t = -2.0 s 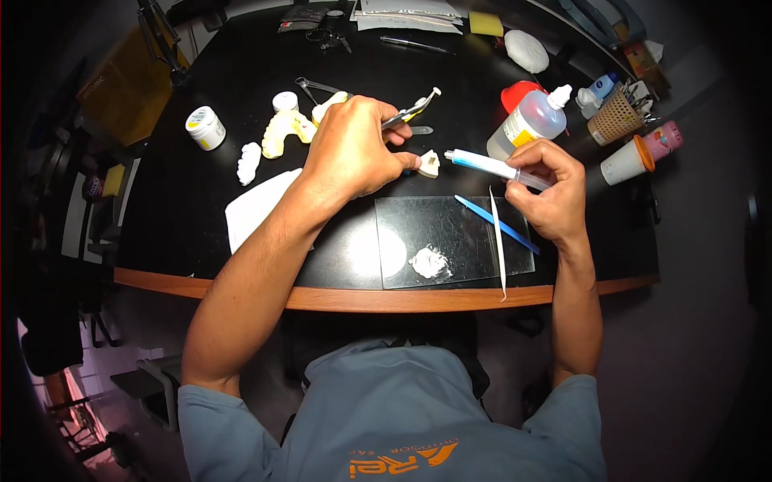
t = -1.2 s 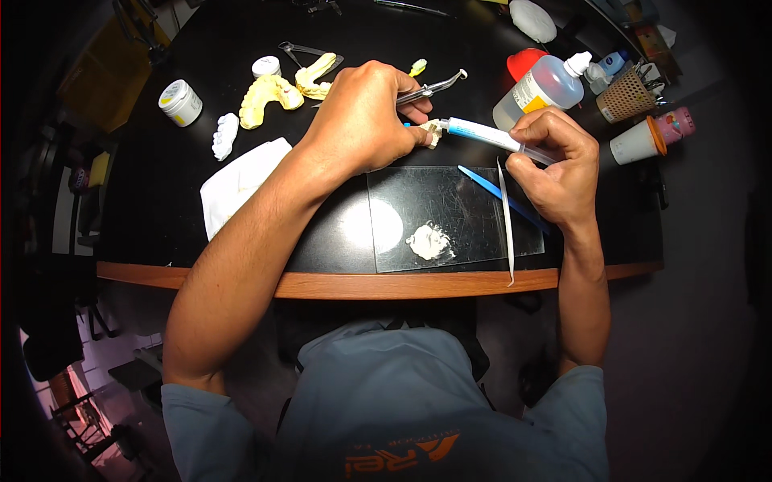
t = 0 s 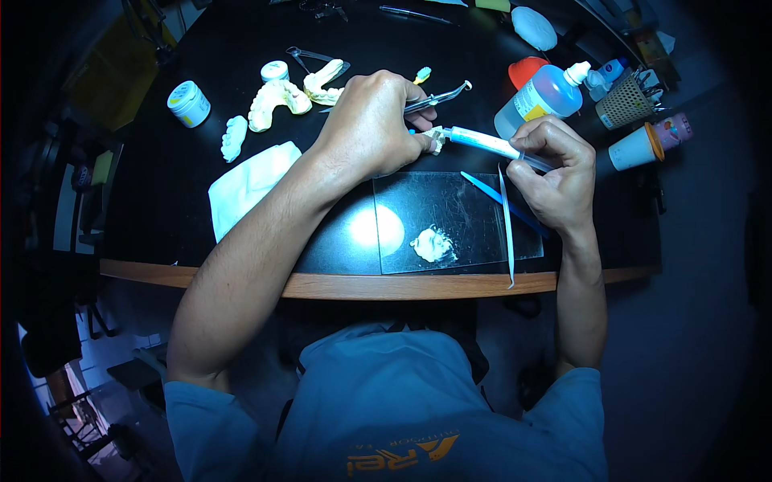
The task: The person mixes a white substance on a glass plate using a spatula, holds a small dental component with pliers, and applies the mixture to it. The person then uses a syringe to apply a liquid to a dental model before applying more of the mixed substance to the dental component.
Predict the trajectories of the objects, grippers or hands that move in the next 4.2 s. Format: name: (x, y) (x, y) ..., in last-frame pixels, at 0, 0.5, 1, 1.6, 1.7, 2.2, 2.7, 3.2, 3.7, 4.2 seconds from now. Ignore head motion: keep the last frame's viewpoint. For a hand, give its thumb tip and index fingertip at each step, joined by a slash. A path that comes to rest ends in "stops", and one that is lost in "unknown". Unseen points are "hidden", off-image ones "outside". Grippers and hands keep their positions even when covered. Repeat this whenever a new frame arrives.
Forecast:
syringe with blue and white label: (492, 145) (494, 145) (497, 146) (496, 144) (495, 143) (495, 146) (577, 168) (572, 185) (575, 191) (578, 196)
curved metal tweezers: (422, 104) (423, 105) (426, 105) (426, 106) (426, 105) (426, 106) (425, 95) (457, 63) (542, 73) (512, 91)
small white tooth model: (434, 140) (435, 140) (437, 141) (436, 140) (436, 140) (436, 141) (438, 140) (433, 141) (433, 141) (432, 118)
left hand: (427, 148)/(419, 118) (428, 146)/(419, 121) (426, 147)/(418, 120) (426, 146)/(419, 121) (426, 146)/(418, 120) (425, 146)/(418, 121) (436, 138)/(421, 109) (444, 72)/(466, 84) (417, 131)/(458, 72) (422, 134)/(438, 78)
right hand: (519, 164)/(520, 150) (519, 164)/(520, 150) (523, 164)/(524, 152) (521, 162)/(524, 150) (521, 162)/(523, 149) (518, 164)/(521, 151) (588, 192)/(595, 180) (553, 165)/(562, 152) (535, 95)/(508, 79) (515, 105)/(488, 105)

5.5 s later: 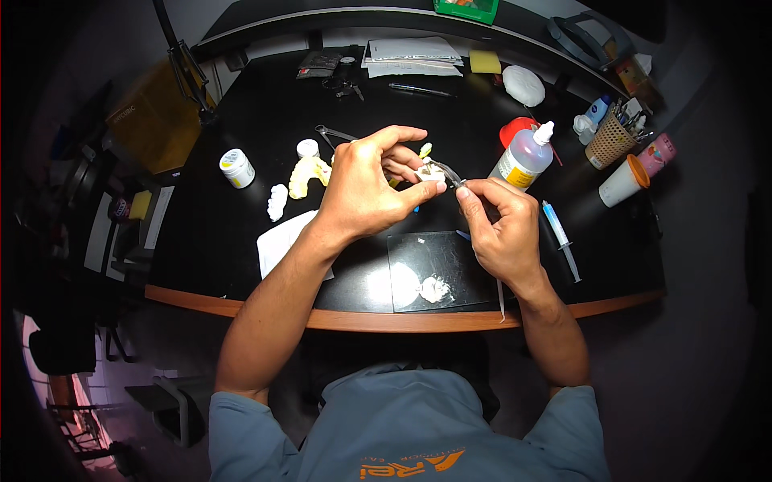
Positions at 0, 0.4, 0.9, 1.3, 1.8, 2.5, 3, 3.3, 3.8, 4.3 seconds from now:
curved metal tweezers: (456, 180) (456, 181) (457, 174) (455, 173) (455, 178) (453, 176) (453, 176) (454, 177) (518, 219) (551, 262)
small white tooth model: (431, 175) (430, 176) (428, 169) (426, 169) (426, 172) (426, 175) (426, 174) (425, 174) (436, 185) (425, 208)
left hand: (438, 186)/(424, 136) (442, 182)/(421, 144) (443, 174)/(417, 144) (441, 174)/(417, 146) (438, 176)/(416, 147) (440, 177)/(417, 149) (440, 177)/(417, 149) (436, 178)/(416, 149) (434, 190)/(425, 141) (418, 220)/(428, 154)
right hand: (461, 191)/(461, 191) (459, 193)/(457, 199) (458, 186)/(455, 201) (456, 181)/(459, 205) (457, 182)/(458, 216) (456, 186)/(460, 221) (455, 185)/(462, 223) (457, 184)/(463, 225) (518, 228)/(517, 240) (554, 268)/(556, 268)

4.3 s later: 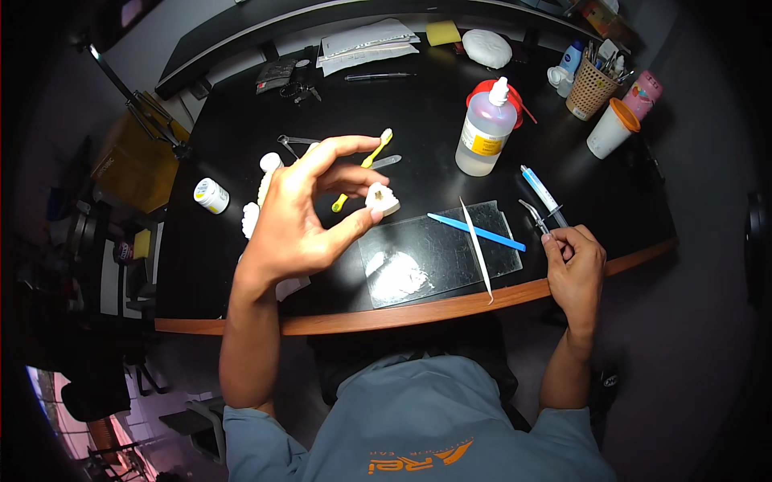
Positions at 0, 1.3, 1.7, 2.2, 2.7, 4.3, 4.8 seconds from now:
small white tooth model: (382, 200) (358, 289) (359, 289) (360, 290) (360, 289) hidden (363, 292)
thin white dental spatula: (478, 248) (469, 298) (461, 302) (461, 302) (460, 301) (407, 320) (407, 320)
left hand: (378, 213)/(376, 144) (353, 302)/(333, 238) stops
right hand: (548, 236)/(552, 235) (470, 303)/(466, 292) (460, 304)/(448, 294) (461, 305)/(449, 296) (460, 307)/(448, 298) (405, 330)/(403, 318) (405, 331)/(403, 319)

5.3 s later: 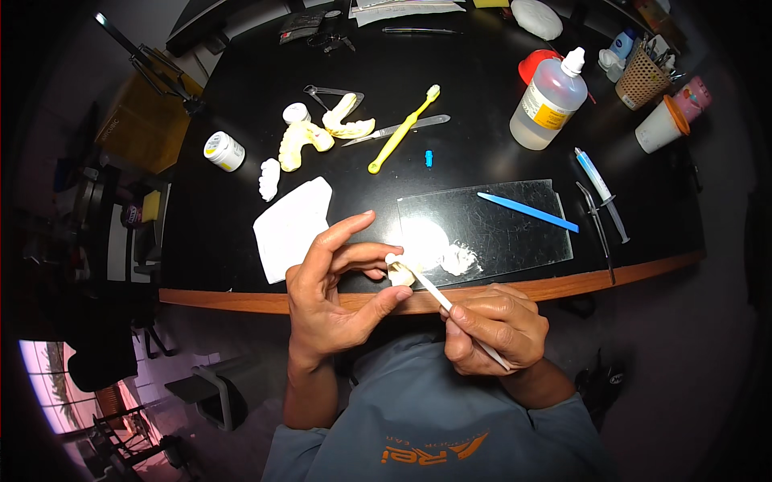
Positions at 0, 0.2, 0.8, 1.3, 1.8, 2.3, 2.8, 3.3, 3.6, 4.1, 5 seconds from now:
thin white dental spatula: (449, 307) (449, 306) (449, 307) (449, 307) (450, 310) (481, 310) (497, 309) (452, 322) stops
right hand: (447, 318)/(450, 306) (446, 318)/(450, 306) (446, 320)/(450, 306) (445, 320)/(450, 306) (446, 321)/(449, 309) (473, 315)/(475, 303) (488, 311)/(485, 299) (446, 326)/(451, 316) (445, 327)/(446, 319) stops

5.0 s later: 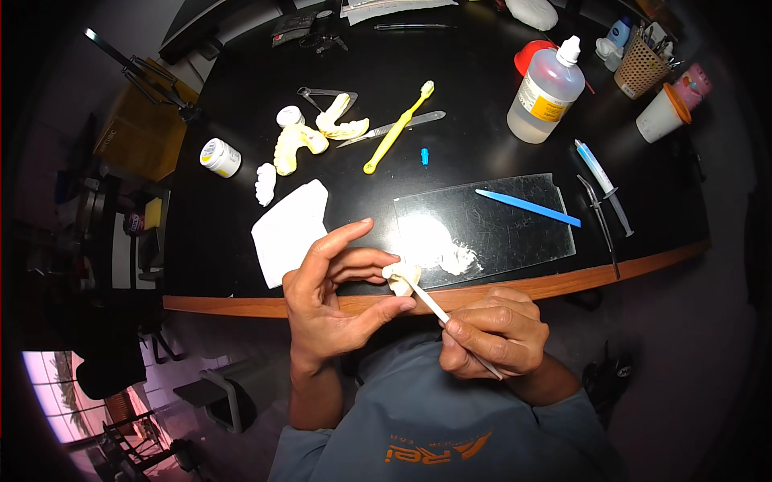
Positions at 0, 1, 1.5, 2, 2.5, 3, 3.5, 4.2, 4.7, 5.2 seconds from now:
thin white dental spatula: (449, 322) (446, 323) (448, 321) (448, 319) (495, 307) (491, 310) (449, 327) stops
right hand: (445, 330)/(446, 324) (442, 334)/(444, 330) (444, 329)/(446, 327) (445, 328)/(445, 325) (490, 310)/(489, 298) (481, 312)/(480, 302) (443, 332)/(444, 331) stops

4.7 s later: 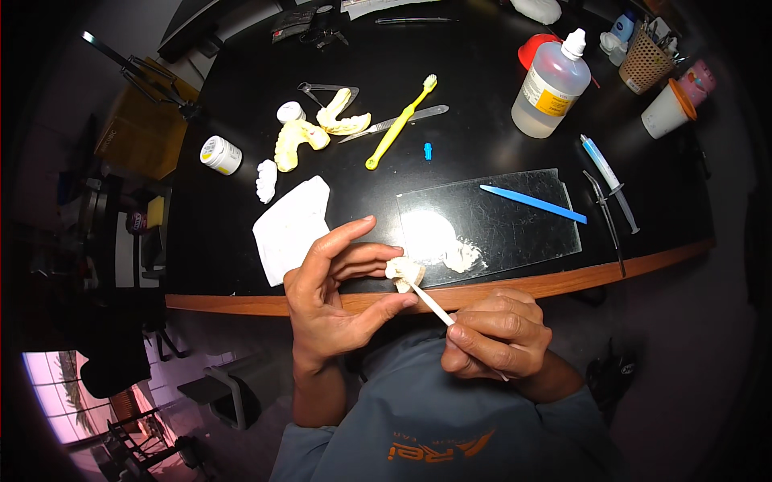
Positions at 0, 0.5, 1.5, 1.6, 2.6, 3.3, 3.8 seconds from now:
thin white dental spatula: (454, 325) (454, 325) (471, 310) stops
right hand: (449, 329)/(448, 330) (447, 330)/(449, 331) (466, 313)/(467, 298) (468, 310)/(469, 295) (465, 313)/(468, 299) stops

